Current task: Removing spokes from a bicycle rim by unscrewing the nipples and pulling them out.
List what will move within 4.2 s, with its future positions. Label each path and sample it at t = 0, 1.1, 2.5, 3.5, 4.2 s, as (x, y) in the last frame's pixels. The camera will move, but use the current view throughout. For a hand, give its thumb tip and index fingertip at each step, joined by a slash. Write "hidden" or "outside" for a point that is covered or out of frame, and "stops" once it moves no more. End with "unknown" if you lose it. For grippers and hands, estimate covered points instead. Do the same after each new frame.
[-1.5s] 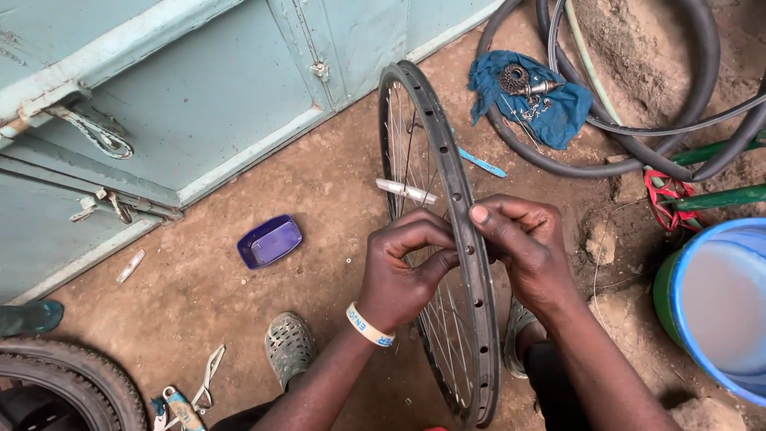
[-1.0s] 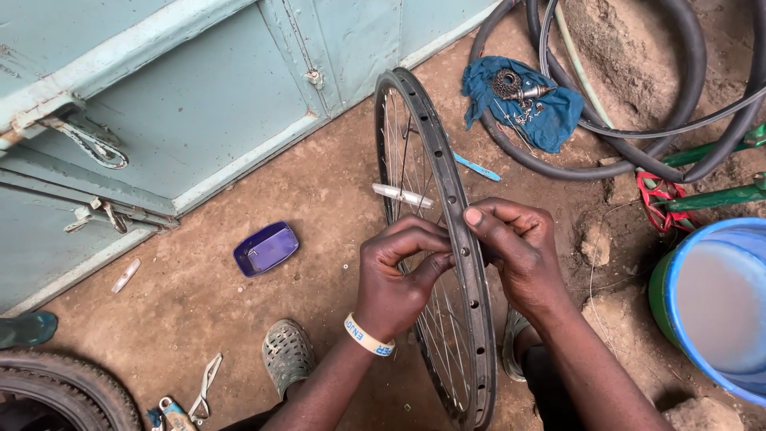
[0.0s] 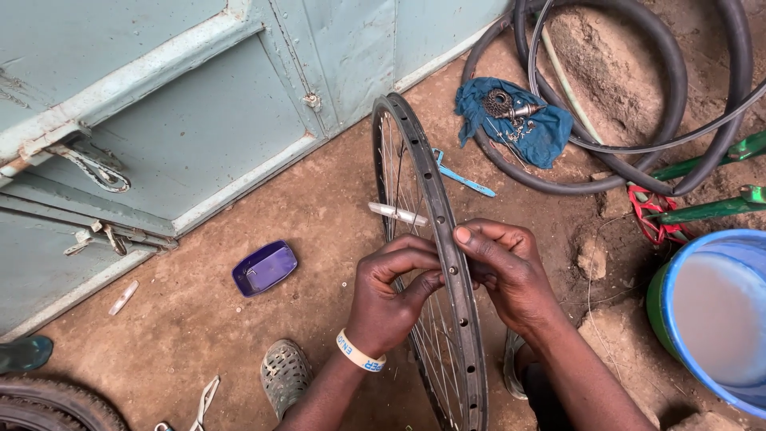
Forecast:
left hand: (450, 270)/(453, 266) (449, 270)/(453, 269) (445, 272)/(437, 263) (455, 276)/(447, 267) (450, 267)/(456, 257)
right hand: (455, 232)/(444, 241) (458, 233)/(455, 252) (457, 232)/(449, 247) stops

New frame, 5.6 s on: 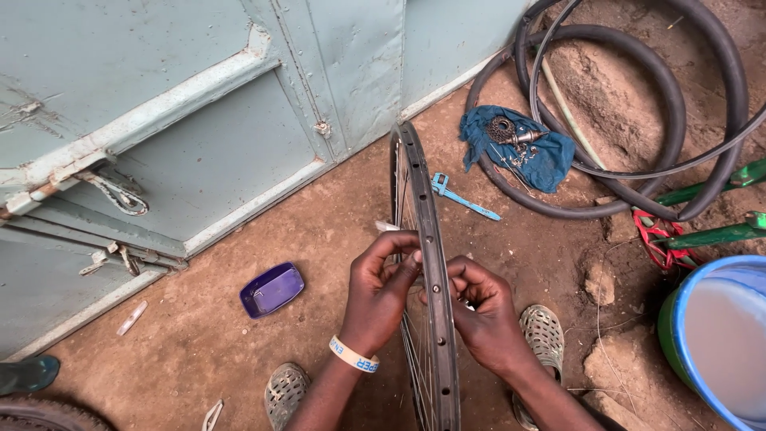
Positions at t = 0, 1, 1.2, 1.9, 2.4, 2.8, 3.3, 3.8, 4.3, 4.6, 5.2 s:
black spoked bicycle wheel: (425, 278) (443, 285) stops
left hand: (422, 254)/(427, 244) (464, 305)/(478, 294) (463, 307)/(475, 301) (464, 313)/(454, 312) (465, 315)/(465, 312) (466, 313)/(473, 309) (468, 314)/(464, 309) (469, 314)/(465, 310) (466, 312)/(471, 311) (454, 314)/(448, 315) (463, 315)/(468, 312)
right hand: (429, 291)/(427, 288) (477, 254)/(460, 257) (478, 254)/(464, 254) (470, 254)/(469, 281) (476, 254)/(471, 277) (479, 252)/(480, 280) (477, 253)/(478, 281) (479, 252)/(478, 280) (477, 252)/(490, 281) (471, 253)/(478, 281) (482, 255)/(491, 281)

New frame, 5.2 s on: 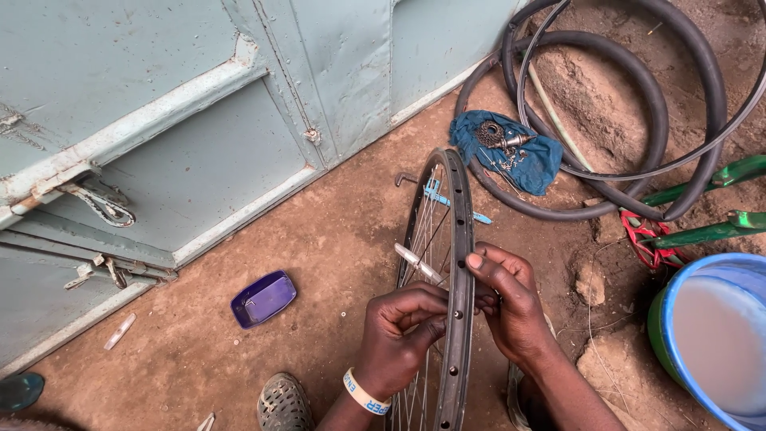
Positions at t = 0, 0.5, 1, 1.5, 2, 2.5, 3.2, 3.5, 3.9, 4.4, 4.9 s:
left hand: (452, 320)/(457, 317) (452, 320)/(442, 313) (457, 319)/(446, 317) (452, 311)/(463, 309) (452, 320)/(439, 314) (458, 314)/(465, 312) (461, 313)/(466, 309) (453, 317)/(438, 318) (462, 318)/(468, 311) (462, 319)/(459, 306) (453, 319)/(450, 316)
right hand: (470, 259)/(480, 285) (469, 258)/(470, 282) (468, 259)/(471, 278) (477, 256)/(480, 275) (472, 256)/(473, 276) (477, 256)/(479, 278) (479, 255)/(484, 276) (469, 261)/(474, 276) (476, 257)/(478, 272) (477, 256)/(477, 272) (469, 260)/(468, 275)

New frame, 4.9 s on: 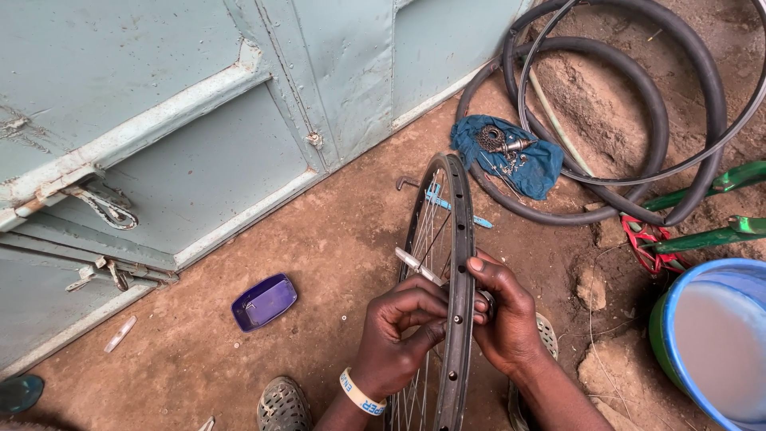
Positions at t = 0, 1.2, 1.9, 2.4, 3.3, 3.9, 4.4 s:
left hand: (455, 323)/(452, 320) (450, 322)/(444, 323) (455, 326)/(453, 324) (448, 317)/(449, 307) (437, 293)/(441, 293) (436, 289)/(444, 292) (471, 347)/(477, 339)
right hand: (470, 264)/(470, 279) (468, 266)/(477, 281) (468, 265)/(482, 286) (472, 262)/(468, 284) (452, 275)/(444, 267) (451, 272)/(440, 263) (458, 262)/(434, 277)

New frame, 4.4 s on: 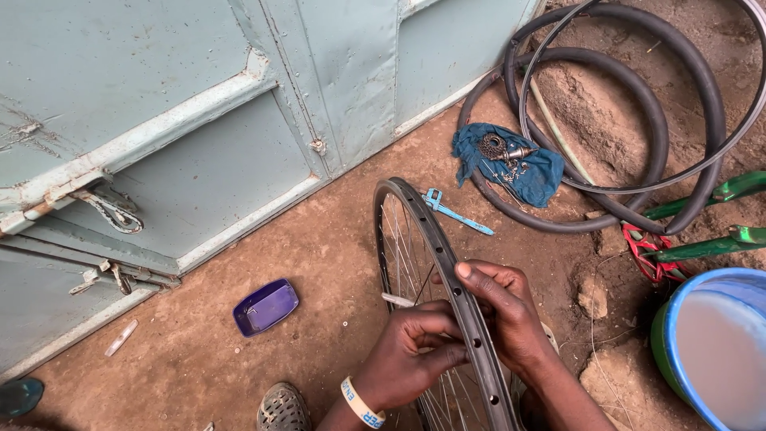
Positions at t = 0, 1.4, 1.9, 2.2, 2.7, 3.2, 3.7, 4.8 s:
black spoked bicycle wheel: (443, 311) (452, 293) stops
left hand: (474, 353)/(481, 345) (470, 328)/(474, 326) (473, 326)/(479, 315) (469, 330)/(462, 327) (474, 322)/(485, 316) (470, 320)/(483, 315) (474, 325)/(484, 313) (470, 323)/(480, 317)
right hand: (462, 268)/(437, 283) (479, 254)/(452, 262) (482, 252)/(455, 260) (475, 256)/(450, 263) (481, 251)/(454, 260) stops

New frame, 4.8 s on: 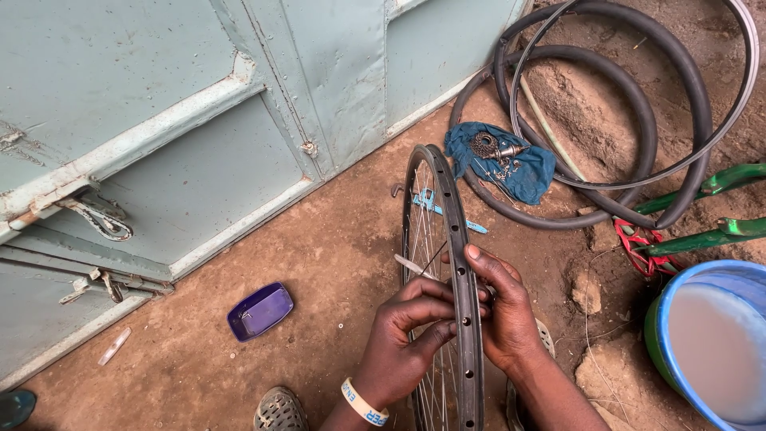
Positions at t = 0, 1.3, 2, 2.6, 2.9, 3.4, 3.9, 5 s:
left hand: (459, 322)/(469, 317) (460, 332)/(451, 327) (464, 331)/(455, 326) (464, 326)/(471, 320) (463, 333)/(457, 325) (462, 326)/(470, 321) stops

